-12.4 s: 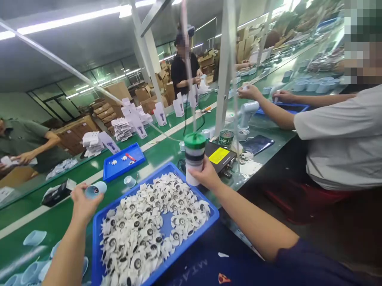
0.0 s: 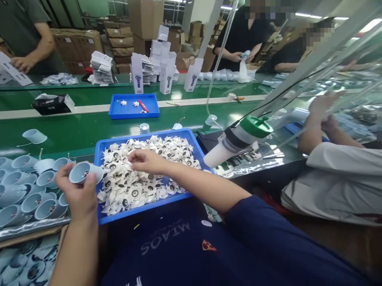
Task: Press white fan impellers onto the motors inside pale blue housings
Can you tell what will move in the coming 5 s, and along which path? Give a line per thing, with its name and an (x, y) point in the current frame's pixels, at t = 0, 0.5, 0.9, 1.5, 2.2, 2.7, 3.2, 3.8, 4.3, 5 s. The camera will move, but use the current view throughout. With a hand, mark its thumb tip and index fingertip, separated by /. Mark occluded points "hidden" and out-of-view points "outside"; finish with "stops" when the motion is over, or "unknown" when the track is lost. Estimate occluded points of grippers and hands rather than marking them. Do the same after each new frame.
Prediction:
white dispenser bottle with green cap: (236, 141) (236, 141) (236, 141) (236, 141) (224, 140) (229, 124) (220, 115) (213, 115) (236, 137) (236, 137)
pale blue fan housing: (85, 173) (149, 179) (162, 174) (133, 121) (139, 127) stops
pale blue fan housing: hidden hidden hidden hidden (89, 141) (149, 178) (160, 194) (162, 195) (116, 168) (120, 177)
white fan impeller: (127, 164) (166, 170) (159, 175) (134, 118) (139, 126) stops
left hand: (98, 169)/(73, 162) (140, 191)/(134, 168) (142, 188)/(140, 166) (126, 134)/(118, 124) (78, 143)/(54, 140) (138, 184)/(133, 159) (178, 193)/(165, 184) (173, 201)/(162, 178) (119, 168)/(103, 159) (125, 170)/(114, 163)
right hand: (131, 167)/(127, 165) (156, 178)/(149, 170) (137, 185)/(134, 180) (172, 182)/(169, 178) (214, 147)/(222, 133) (243, 120)/(207, 117) (220, 132)/(174, 135) (221, 121)/(177, 123) (183, 156)/(188, 140) (137, 147)/(137, 144)

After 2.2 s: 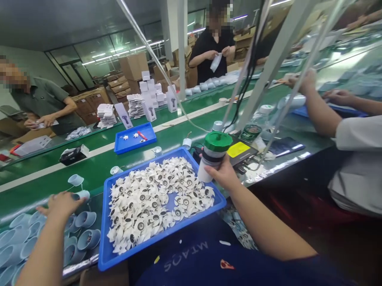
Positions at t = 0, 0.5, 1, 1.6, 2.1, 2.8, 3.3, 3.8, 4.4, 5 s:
white dispenser bottle with green cap: (213, 156) (200, 147) (159, 161) (162, 156) (215, 155) stops
pale blue fan housing: (82, 195) (128, 218) (157, 227) (161, 227) (108, 211) (113, 217) (107, 226) (132, 223) (136, 176) (131, 157)
white fan impeller: hidden hidden hidden hidden hidden (134, 177) (132, 200) (142, 208) (138, 174) (130, 155)
left hand: (90, 188)/(73, 189) (136, 219)/(129, 195) (172, 224)/(161, 215) (171, 233)/(162, 207) (123, 203)/(111, 197) (130, 204)/(121, 198) (117, 220)/(107, 204) (139, 231)/(130, 206) (134, 181)/(127, 169) (124, 155)/(120, 154)
right hand: (203, 166)/(211, 148) (203, 146)/(184, 142) (151, 179)/(143, 175) (164, 163)/(151, 160) (173, 182)/(176, 165) (140, 178)/(141, 174) (138, 194)/(131, 192) (142, 217)/(143, 205) (156, 208)/(153, 202) (227, 179)/(218, 179)

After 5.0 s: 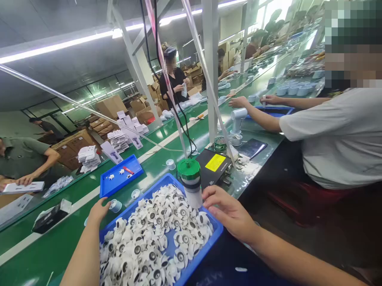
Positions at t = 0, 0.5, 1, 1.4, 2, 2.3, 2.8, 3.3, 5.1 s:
white dispenser bottle with green cap: (191, 182) (190, 181) (153, 205) (128, 211) (143, 196) (195, 174) (189, 184) stops
pale blue fan housing: hidden (91, 209) outside outside outside outside outside hidden (115, 218)
white fan impeller: hidden hidden hidden hidden hidden hidden (145, 233) (138, 248) (115, 217)
left hand: (111, 201)/(107, 200) (95, 202)/(91, 203) outside/(136, 258) outside/(155, 273) outside/(156, 256) (109, 268)/(97, 261) (118, 270)/(107, 265) unknown
right hand: (208, 207)/(201, 207) (187, 196)/(188, 172) (161, 196)/(137, 197) (120, 241)/(117, 237) (142, 216)/(137, 206) (191, 179)/(191, 167) (151, 234)/(150, 238) (137, 250)/(134, 248) (201, 191)/(205, 171)

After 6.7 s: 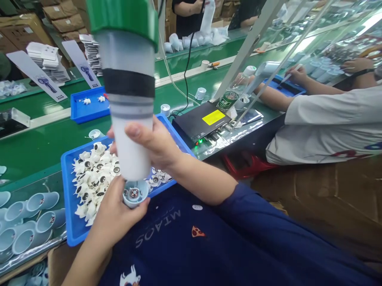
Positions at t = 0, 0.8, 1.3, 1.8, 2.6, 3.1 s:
white dispenser bottle with green cap: (130, 91) (198, 120) (198, 120) (198, 120) (198, 120) (191, 119)
pale blue fan housing: (135, 192) (69, 187) (36, 212) (90, 206) (68, 119) (72, 137)
white fan impeller: hidden (89, 159) (88, 169) (97, 192) (64, 121) (68, 135)
left hand: (144, 194)/(135, 176) (93, 179)/(75, 175) (77, 192)/(53, 191) (112, 203)/(99, 185) (80, 129)/(71, 123) unknown
right hand: (118, 123)/(117, 119) (105, 161)/(104, 167) (105, 166)/(100, 166) (107, 197)/(107, 182) (142, 176)/(137, 175) (197, 134)/(202, 118)

